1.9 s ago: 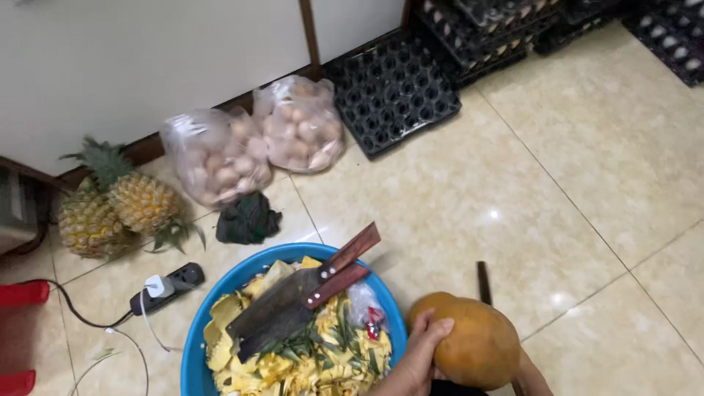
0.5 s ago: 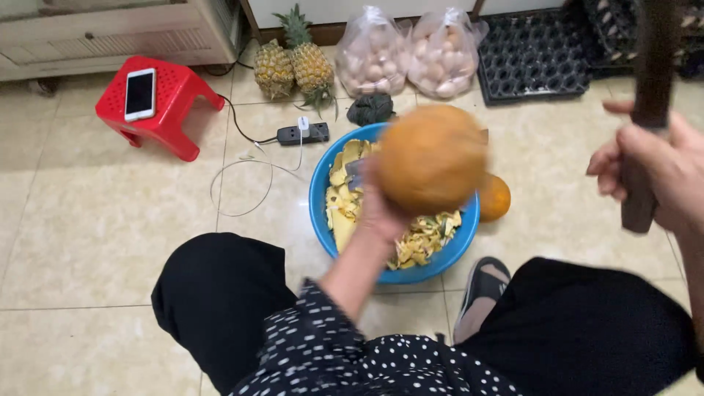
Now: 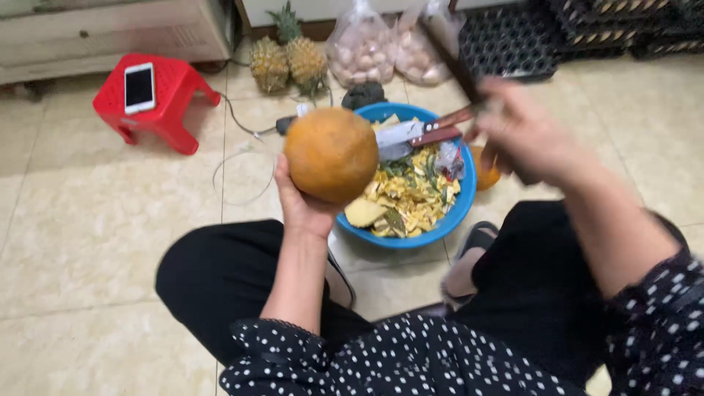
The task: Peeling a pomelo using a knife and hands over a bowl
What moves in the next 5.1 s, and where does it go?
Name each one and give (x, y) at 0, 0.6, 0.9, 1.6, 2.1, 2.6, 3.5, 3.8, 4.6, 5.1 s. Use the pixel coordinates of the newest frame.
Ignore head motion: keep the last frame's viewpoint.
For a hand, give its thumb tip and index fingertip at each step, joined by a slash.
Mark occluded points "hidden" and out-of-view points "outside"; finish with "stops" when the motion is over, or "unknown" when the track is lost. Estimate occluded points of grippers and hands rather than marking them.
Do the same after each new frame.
orange pomelo: (331, 155) (369, 173) (368, 177) (358, 183) (354, 187) (360, 188) (358, 188) (359, 186) (360, 185) (379, 190)
narrow dark-bladed knife: (477, 99) (410, 181) (412, 195) (397, 208) (397, 202) (408, 205) (384, 197) (381, 191) (386, 183) (404, 204)
left hand: (280, 158)/(310, 140) (351, 153)/(344, 167) (365, 160)/(341, 165) (357, 179)/(334, 168) (365, 190)/(331, 165) (371, 190)/(341, 161) (368, 189)/(341, 164) (367, 188)/(342, 163) (367, 184)/(344, 161) (394, 207)/(375, 170)
right hand: (483, 121)/(481, 82) (404, 202)/(409, 187) (410, 206)/(411, 193) (398, 218)/(402, 211) (399, 217)/(400, 210) (407, 221)/(410, 216) (392, 212)/(394, 213) (386, 199)/(386, 200) (387, 198)/(382, 169) (402, 220)/(403, 194)

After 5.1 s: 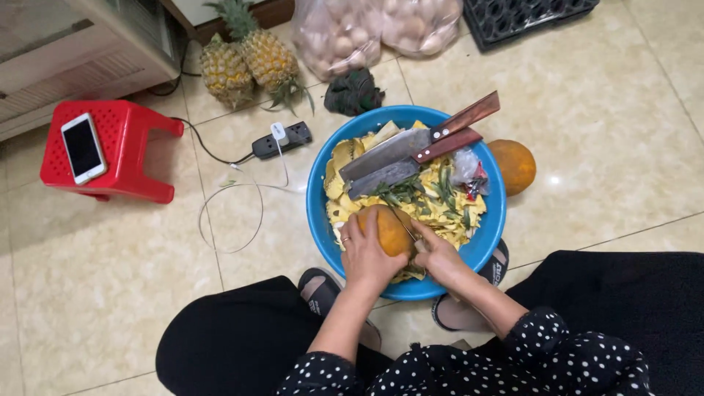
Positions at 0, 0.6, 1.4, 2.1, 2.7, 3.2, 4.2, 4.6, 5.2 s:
orange pomelo: (384, 235) (365, 232) (384, 240) (369, 230) (380, 245) (374, 231) (369, 238) (395, 245) (393, 244)
narrow dark-bladed knife: (417, 239) (399, 232) (423, 239) (403, 233) (418, 235) (418, 256) (402, 230) (428, 233) (424, 233)
left hand: (406, 256)/(374, 209) (374, 243)/(343, 205) (381, 244)/(357, 204) (379, 243)/(347, 206) (383, 249)/(355, 208) (395, 251)/(369, 213) (375, 251)/(353, 212) (385, 255)/(363, 214) (408, 261)/(383, 231)
right hand: (418, 262)/(414, 224) (393, 233)/(397, 217) (421, 242)/(422, 229) (394, 233)/(396, 221) (421, 230)/(414, 233) (423, 263)/(423, 242) (397, 225)/(394, 218) (429, 236)/(423, 226) (422, 237)/(421, 220)

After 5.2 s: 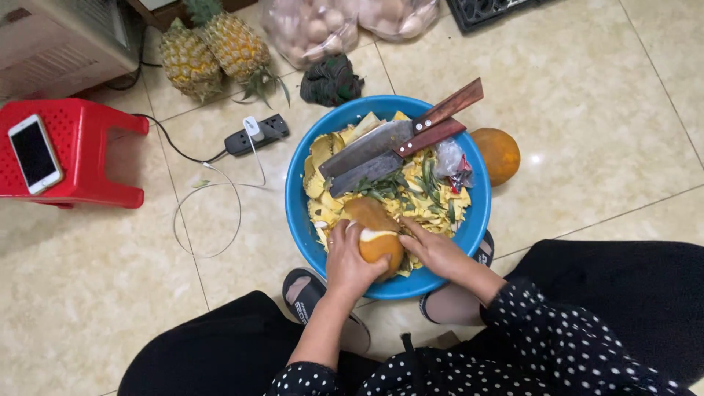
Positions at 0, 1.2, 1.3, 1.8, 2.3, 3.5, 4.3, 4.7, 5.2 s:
narrow dark-bladed knife: (405, 232) (423, 233) (404, 216) (401, 213) (427, 242) (414, 249) (405, 217) (409, 236) (401, 222)
left hand: (389, 261)/(363, 231) (399, 254)/(368, 229) (395, 254)/(367, 232) (388, 260)/(362, 235) (415, 253)/(377, 224) (386, 225)/(368, 210) (414, 263)/(374, 221) (392, 226)/(370, 215) (413, 250)/(372, 218)
right hand: (403, 237)/(401, 218) (422, 243)/(423, 216) (402, 224)/(402, 203) (395, 218)/(386, 209) (426, 253)/(427, 219) (416, 260)/(409, 229) (407, 223)/(389, 209) (420, 255)/(407, 227) (408, 233)/(400, 201)

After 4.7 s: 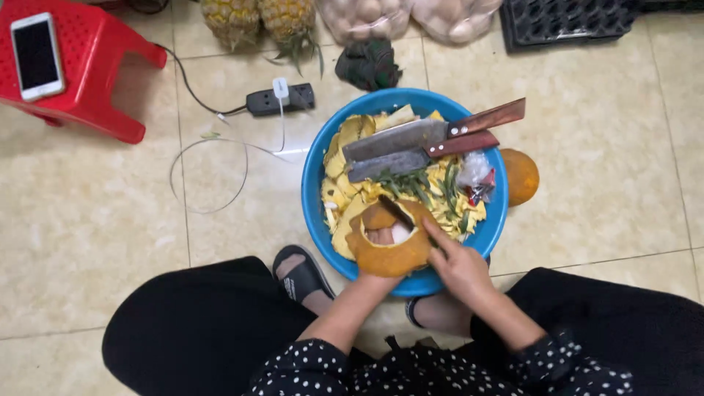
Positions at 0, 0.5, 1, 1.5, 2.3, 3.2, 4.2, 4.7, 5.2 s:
orange pomelo: (395, 239) (397, 236) (406, 244) (402, 234) (407, 242) (405, 243) (406, 232) stops
narrow dark-bladed knife: (425, 233) (422, 218) (418, 216) (451, 251) (419, 218) (445, 232) (450, 245) (452, 232) (439, 218)
left hand: (421, 221)/(401, 204) (427, 249)/(395, 208) (429, 269)/(401, 215) (429, 251)/(395, 204) (426, 268)/(400, 214) (427, 252)/(398, 213) (430, 243)/(401, 201) stops
right hand: (432, 255)/(424, 224) (428, 231)/(425, 197) (433, 227)/(419, 211) (453, 266)/(457, 227) (432, 230)/(416, 212) (449, 246)/(444, 216) (453, 260)/(458, 220) (451, 245)/(456, 209) (439, 230)/(435, 203)

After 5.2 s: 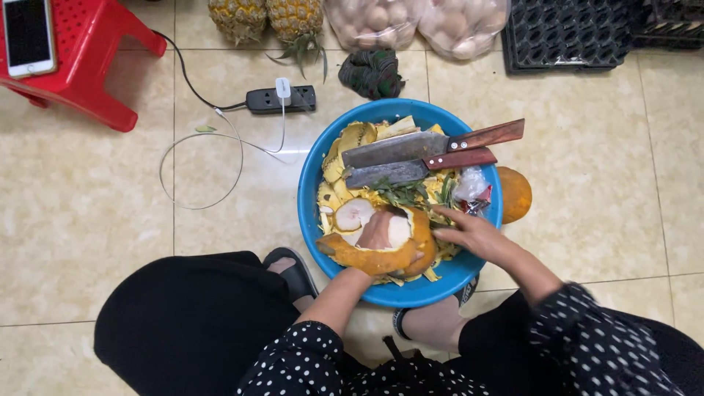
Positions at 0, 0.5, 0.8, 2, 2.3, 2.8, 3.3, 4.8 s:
orange pomelo: (400, 240) (412, 228) (412, 228) (409, 232) (408, 233) (406, 234) (409, 238) (412, 240)
narrow dark-bladed knife: (436, 223) (445, 234) (454, 254) (440, 209) (435, 234) (449, 232) (429, 213) (454, 225)
left hand: (426, 251)/(400, 213) (424, 245)/(403, 191) (427, 237)/(406, 195) (423, 259)/(404, 203) (423, 249)/(400, 197) (421, 250)/(400, 203) (421, 253)/(406, 213) (425, 265)/(406, 208)
right hand: (435, 235)/(432, 208) (442, 248)/(443, 221) (450, 266)/(457, 231) (444, 217)/(429, 204) (444, 249)/(434, 224) (446, 242)/(446, 209) (435, 224)/(423, 203) (460, 237)/(453, 218)

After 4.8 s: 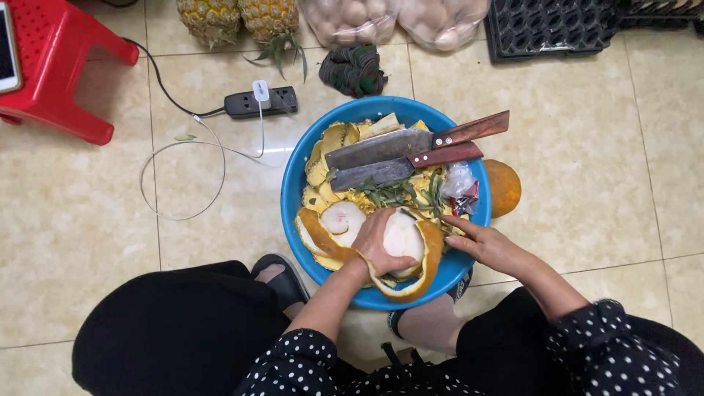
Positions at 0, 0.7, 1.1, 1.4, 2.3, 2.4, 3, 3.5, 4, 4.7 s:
orange pomelo: (401, 242) (412, 215) (422, 218) (417, 219) (416, 218) (414, 216) (412, 215) (415, 223) (416, 225) (409, 220)
narrow dark-bladed knife: (442, 227) (435, 210) (444, 215) (437, 221) (438, 199) (434, 197) (456, 233) (462, 233) (442, 213) (433, 224)
left hand: (415, 268)/(395, 210) (386, 251)/(362, 205) (402, 254)/(404, 256) (433, 232)/(406, 185) (425, 238)/(404, 194) (424, 239)/(404, 193) (423, 232)/(398, 185) (424, 242)/(406, 194) (428, 244)/(400, 192) (414, 238)/(395, 190)
right hand: (449, 238)/(442, 219) (440, 229)/(434, 199) (450, 229)/(444, 199) (445, 238)/(439, 204) (444, 210)/(433, 185) (443, 208)/(429, 186) (455, 245)/(460, 208) (462, 246)/(459, 217) (457, 230)/(443, 203) (434, 240)/(431, 208)

